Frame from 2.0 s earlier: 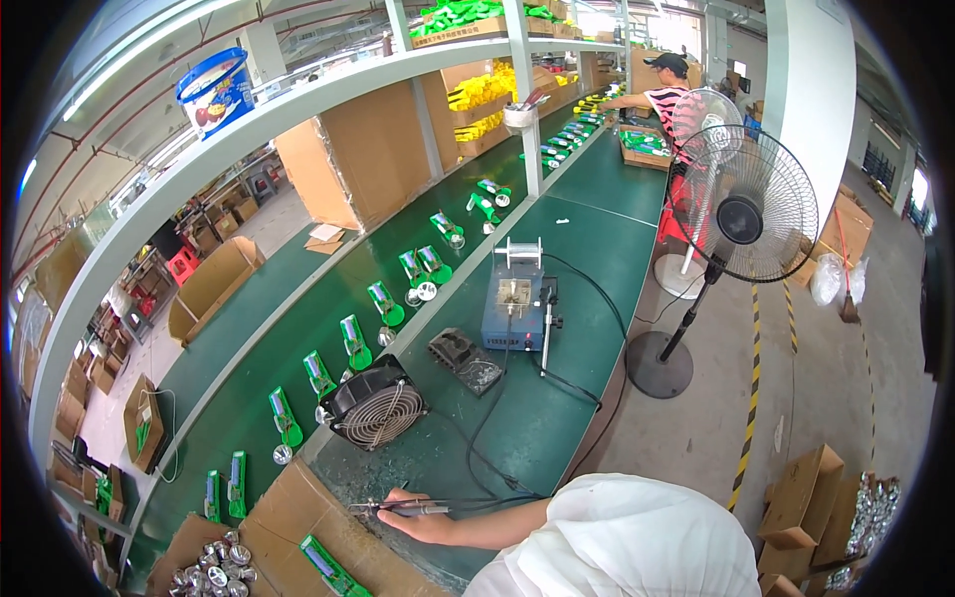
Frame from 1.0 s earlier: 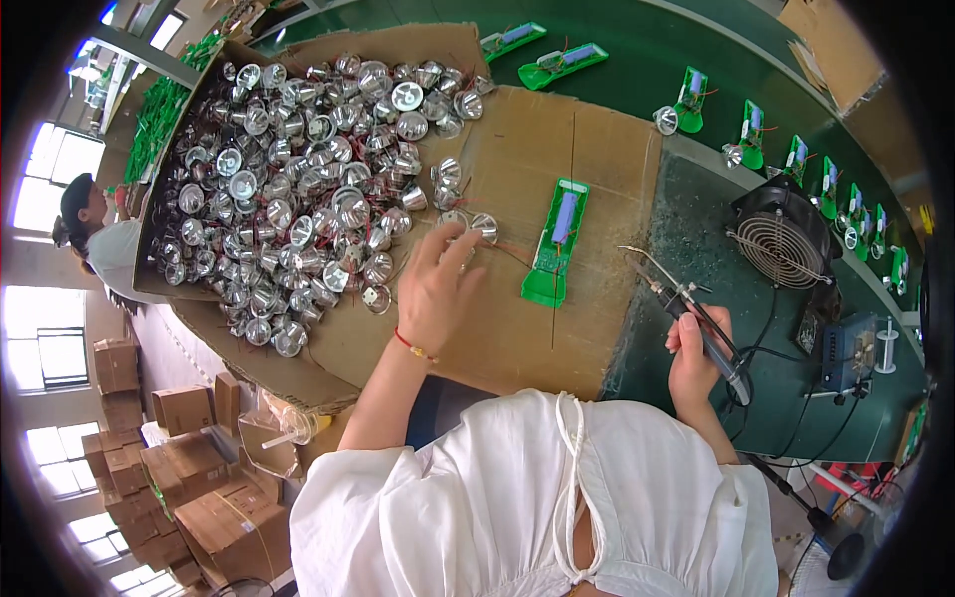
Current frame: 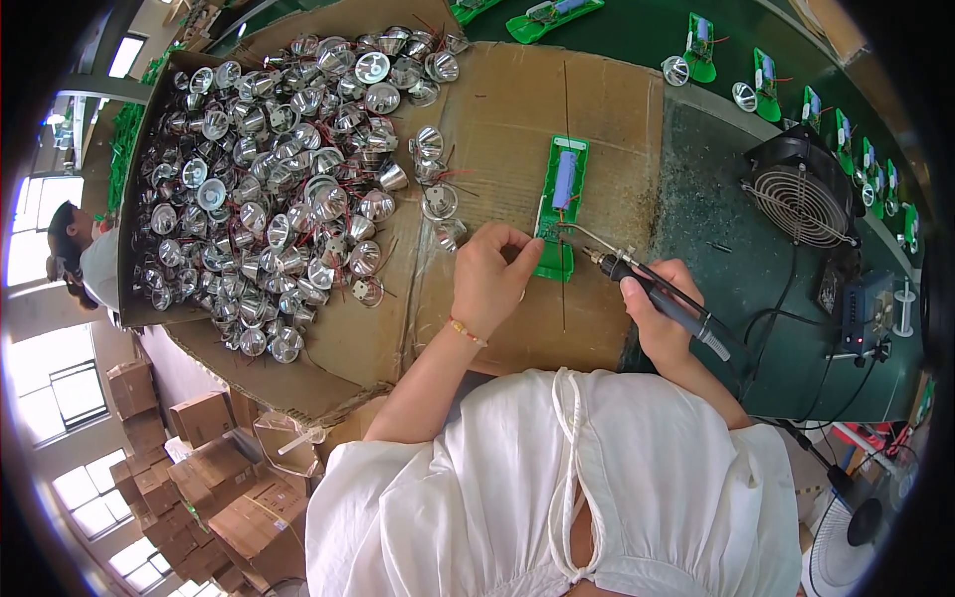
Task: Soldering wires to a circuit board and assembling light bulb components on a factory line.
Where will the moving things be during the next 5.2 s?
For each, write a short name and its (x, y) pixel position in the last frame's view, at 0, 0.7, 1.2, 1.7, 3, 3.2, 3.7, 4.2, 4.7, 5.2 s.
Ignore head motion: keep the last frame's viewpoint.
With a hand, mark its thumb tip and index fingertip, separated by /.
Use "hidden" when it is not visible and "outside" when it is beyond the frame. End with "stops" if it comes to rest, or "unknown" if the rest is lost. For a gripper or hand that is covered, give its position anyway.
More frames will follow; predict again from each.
soldering iron with solder feeder: (666, 298) (671, 298) (675, 302) (674, 303) (694, 306) (712, 304) (712, 298) (720, 296) (719, 295) (707, 308)
green housing with circuit board: (561, 206) (561, 206) (561, 206) (561, 206) (563, 202) (567, 203) (687, 44) stops
green housing with circuit board: (552, 15) (552, 15) (552, 15) (552, 15) (552, 15) (552, 15) (625, 9) (587, 148) (587, 181) (587, 181)
silver reflector cup with wires: hidden hidden hidden (504, 264) (526, 283) (529, 286) (651, 71) stops
silver reflector cup with wires: (452, 234) (452, 234) (452, 234) (452, 234) (452, 234) (452, 234) (452, 234) (452, 234) (480, 257) (498, 268)
left hand: (535, 242)/(525, 247) (535, 238)/(526, 246) (520, 268)/(508, 261) (532, 249)/(529, 245) (540, 246)/(532, 250) (532, 248)/(527, 251) (612, 28)/(593, 4) (587, 205)/(561, 151) (501, 276)/(497, 258) (511, 222)/(495, 224)
right hand: (626, 281)/(641, 278) (634, 279)/(645, 274) (642, 281)/(653, 279) (638, 285)/(650, 282) (664, 285)/(676, 285) (684, 281)/(693, 279) (682, 271)/(691, 274) (691, 265)/(696, 266) (694, 271)/(701, 270) (680, 283)/(689, 281)

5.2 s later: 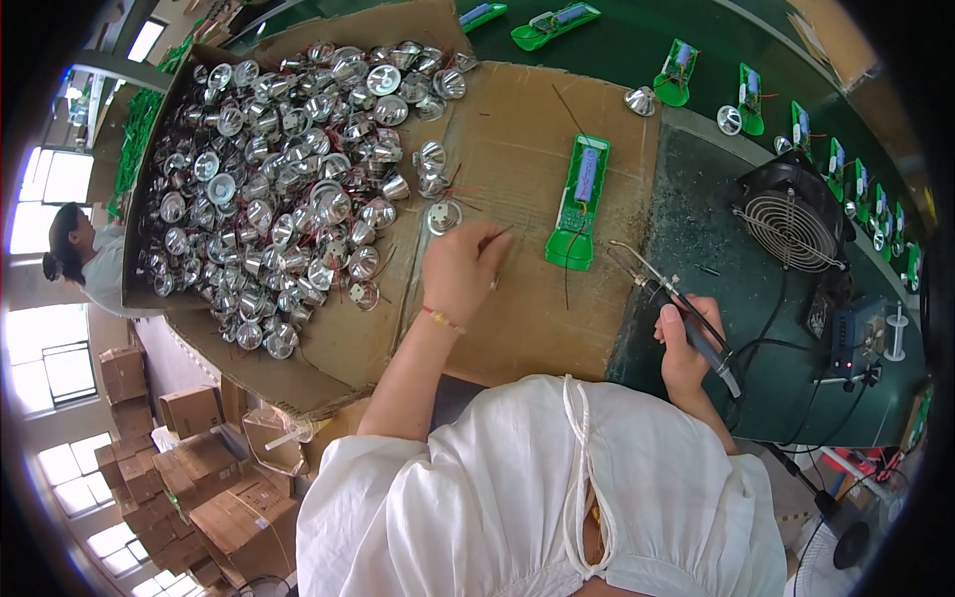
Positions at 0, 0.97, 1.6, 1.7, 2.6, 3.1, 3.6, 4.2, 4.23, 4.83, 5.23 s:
soldering iron with solder feeder: (692, 328) (678, 299) (688, 305) (690, 307) (680, 307) (700, 310) (699, 321) (707, 303) (706, 302) (705, 330) (675, 313)
green housing with circuit board: (579, 201) (579, 201) (579, 201) (579, 201) (579, 201) (587, 188) (678, 39) stops
green housing with circuit board: (555, 25) (555, 25) (555, 25) (555, 25) (555, 25) (555, 25) (610, 23) (584, 182) (583, 189) (580, 198) (580, 198)
silver reflector cup with wires: (491, 281) hidden hidden hidden hidden hidden (646, 52) stops
silver reflector cup with wires: hidden hidden hidden hidden hidden hidden hidden (439, 172) (439, 172) (462, 190) (487, 184)
left hand: (506, 237)/(491, 239) (566, 233)/(552, 236) (566, 232)/(554, 237) (563, 236)/(554, 237) (572, 239)/(563, 240) (572, 234)/(565, 233) (631, 39)/(623, 28) (578, 216)/(555, 167) (572, 231)/(546, 182) (445, 174)/(448, 173) (535, 241)/(533, 241)
right hand: (666, 304)/(676, 302) (640, 276)/(652, 275) (660, 280)/(666, 279) (661, 282)/(667, 281) (647, 284)/(658, 285) (674, 287)/(681, 286) (668, 296)/(682, 296) (684, 282)/(691, 280) (686, 280)/(693, 279) (679, 298)/(688, 298) (641, 290)/(654, 288)

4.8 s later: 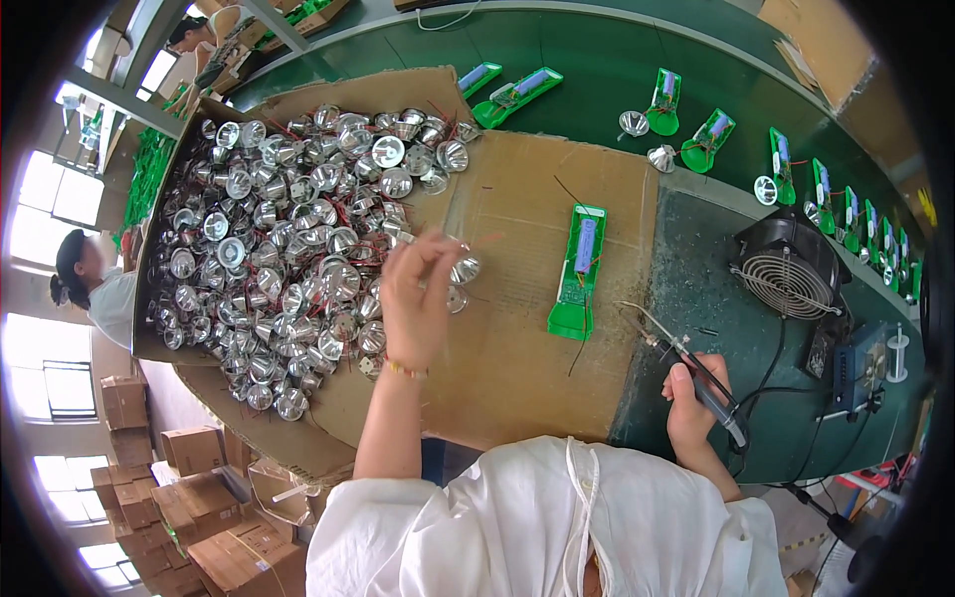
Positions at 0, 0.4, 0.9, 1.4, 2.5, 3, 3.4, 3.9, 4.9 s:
soldering iron with solder feeder: (703, 390) (673, 378) (671, 364) (680, 366) (678, 377) (691, 378) (696, 386) (704, 382) (707, 375)
green housing with circuit board: (577, 272) (577, 272) (577, 272) (577, 272) (577, 272) (577, 272) (582, 269) (636, 130) (676, 163)
silver reflector cup with wires: (430, 246) hidden hidden hidden hidden hidden hidden (604, 162) (623, 151)
silver reflector cup with wires: (464, 269) (486, 264) stops
left hand: (447, 253)/(450, 252) (536, 315)/(534, 314) (556, 302)/(547, 308) (558, 302)/(548, 308) (563, 305)/(555, 307) (566, 303)/(559, 307) (562, 299)/(552, 299) (604, 131)/(586, 127) (447, 243)/(466, 226)
right hand: (677, 362)/(685, 360) (639, 359)/(652, 355) (633, 343)/(646, 342) (648, 345)/(661, 342) (643, 355)/(656, 352) (665, 355)/(675, 351) (671, 360)/(678, 356) (671, 352)/(680, 353) (682, 343)/(688, 345)

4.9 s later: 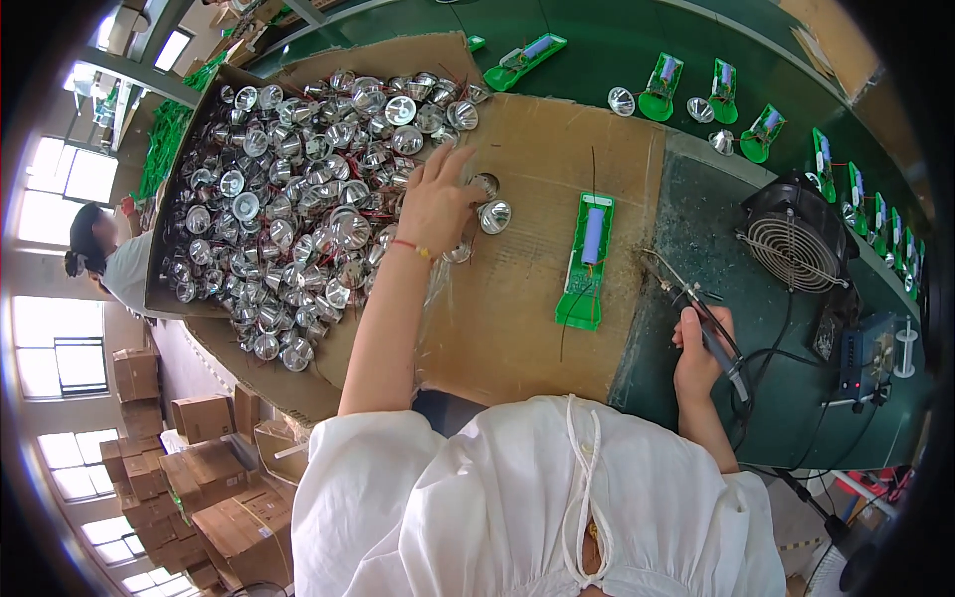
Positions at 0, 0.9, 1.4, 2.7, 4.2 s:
soldering iron with solder feeder: (712, 340) (682, 364) (681, 353) (688, 358) (713, 349)
green housing with circuit board: (586, 261) (586, 261) (586, 261) (586, 261) (623, 180)
silver reflector cup with wires: (494, 216) (524, 295) (539, 338) (533, 329) (606, 260)
left hand: (460, 195)/(479, 179) (568, 301)/(561, 306) (569, 299)/(558, 306) (567, 297)/(557, 304) (592, 223)/(587, 235)
right hand: (688, 306)/(694, 309) (648, 340)/(662, 339) (645, 330)/(656, 330) (659, 334)/(665, 332) (691, 320)/(698, 322)

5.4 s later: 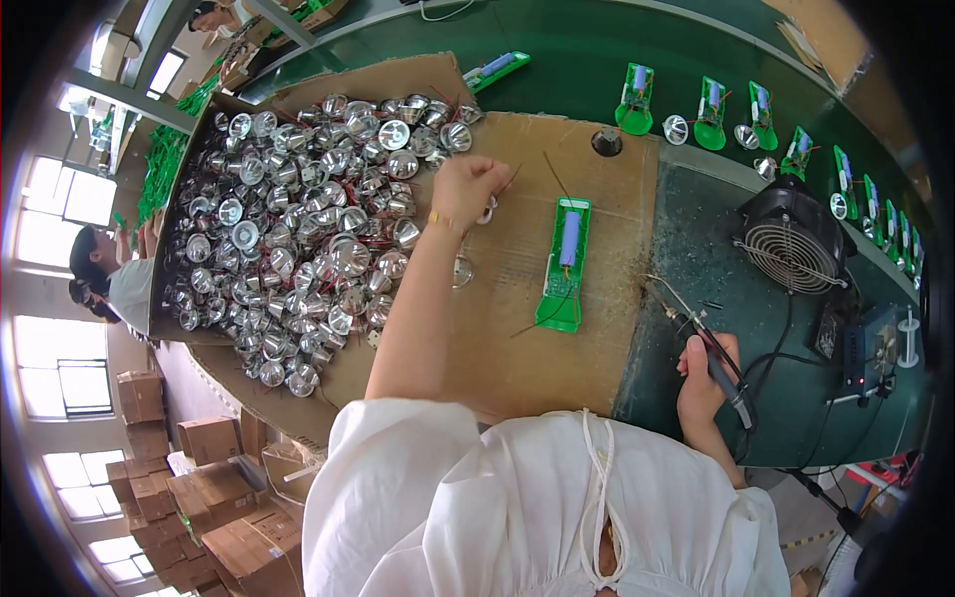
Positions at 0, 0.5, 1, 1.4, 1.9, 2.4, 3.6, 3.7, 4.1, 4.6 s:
soldering iron with solder feeder: (716, 367) (665, 357) (665, 359) (680, 361) (679, 357) (670, 347) (699, 348) stops
green housing with circuit board: (564, 264) (564, 264) (564, 264) (564, 264) (564, 264) (564, 264) (573, 253) (572, 252) (600, 102) (630, 88)
green housing with circuit board: (495, 70) (495, 70) (495, 70) (495, 70) (495, 70) (495, 70) (495, 70) (495, 70) (495, 70) (549, 91)
silver reflector cup with wires: (485, 209) hidden hidden hidden hidden hidden (528, 334) (566, 353) (572, 163) (597, 111)
left hand: (504, 166)/(503, 175) (548, 296)/(541, 298) (561, 301)/(548, 303) (559, 296)/(547, 297) (563, 309)/(558, 298) (560, 293)/(546, 297) (558, 305)/(547, 307) (538, 298)/(534, 301) (569, 134)/(562, 141) (534, 123)/(528, 80)
right hand: (694, 335)/(701, 337) (629, 338)/(644, 333) (630, 340)/(644, 340) (649, 336)/(660, 334) (646, 335)/(657, 331) (635, 326)/(646, 324) (669, 325)/(678, 321) stops

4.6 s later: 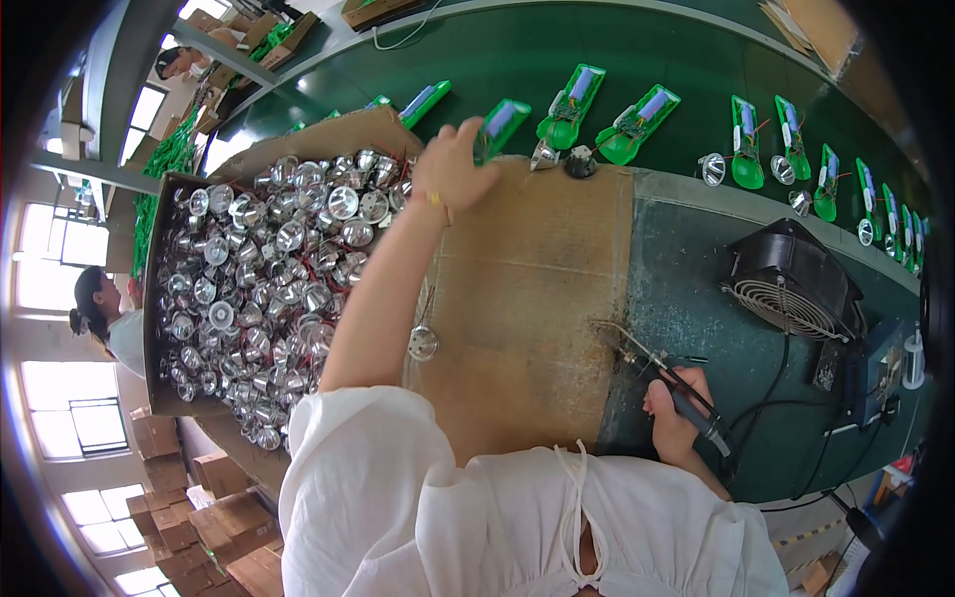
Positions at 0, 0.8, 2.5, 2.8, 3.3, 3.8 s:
soldering iron with solder feeder: (686, 404) (674, 427) (623, 411) (629, 414) (624, 413) (667, 416)
green housing with circuit board: (497, 133) (512, 336) stops
silver reflector cup with wires: (422, 343) (445, 358) hidden hidden hidden hidden
left hand: (489, 167)/(479, 116) (464, 326)/(459, 328) (501, 359)/(495, 365) stops
right hand: (651, 383)/(665, 379) (637, 403)/(648, 395) (583, 390)/(599, 387) (590, 392)/(603, 390) (585, 393)/(597, 393) (628, 390)/(640, 387)

